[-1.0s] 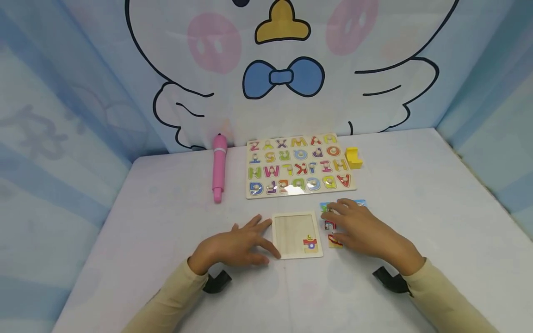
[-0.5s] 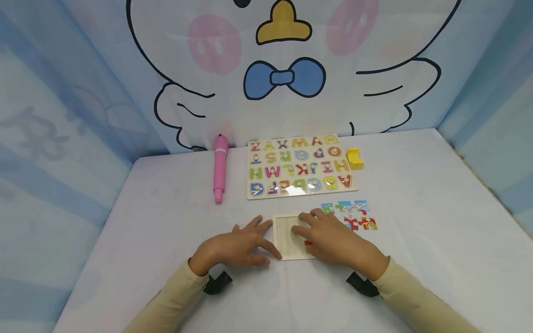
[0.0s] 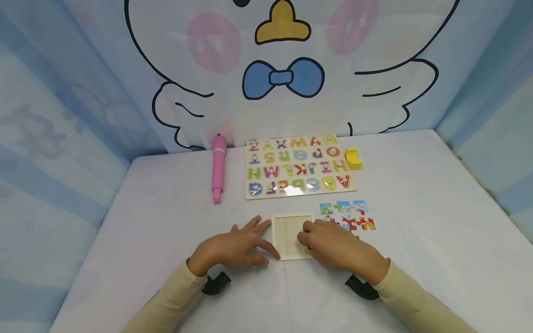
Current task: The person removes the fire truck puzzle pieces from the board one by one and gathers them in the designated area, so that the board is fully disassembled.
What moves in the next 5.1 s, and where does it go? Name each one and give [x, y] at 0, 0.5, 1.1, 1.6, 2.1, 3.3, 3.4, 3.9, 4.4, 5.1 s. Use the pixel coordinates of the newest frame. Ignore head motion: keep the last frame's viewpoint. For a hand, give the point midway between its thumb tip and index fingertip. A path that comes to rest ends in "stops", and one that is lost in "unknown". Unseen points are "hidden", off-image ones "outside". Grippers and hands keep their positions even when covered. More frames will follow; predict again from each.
red and yellow fire truck puzzle piece: [309, 246] [308, 246] [308, 247] [308, 247] [307, 247] [307, 246] [307, 246] [344, 220] [375, 237] hidden
right hand: [306, 246] [305, 245] [307, 244] [307, 245] [308, 245] [308, 246] [307, 246] [338, 223] [373, 237] unknown

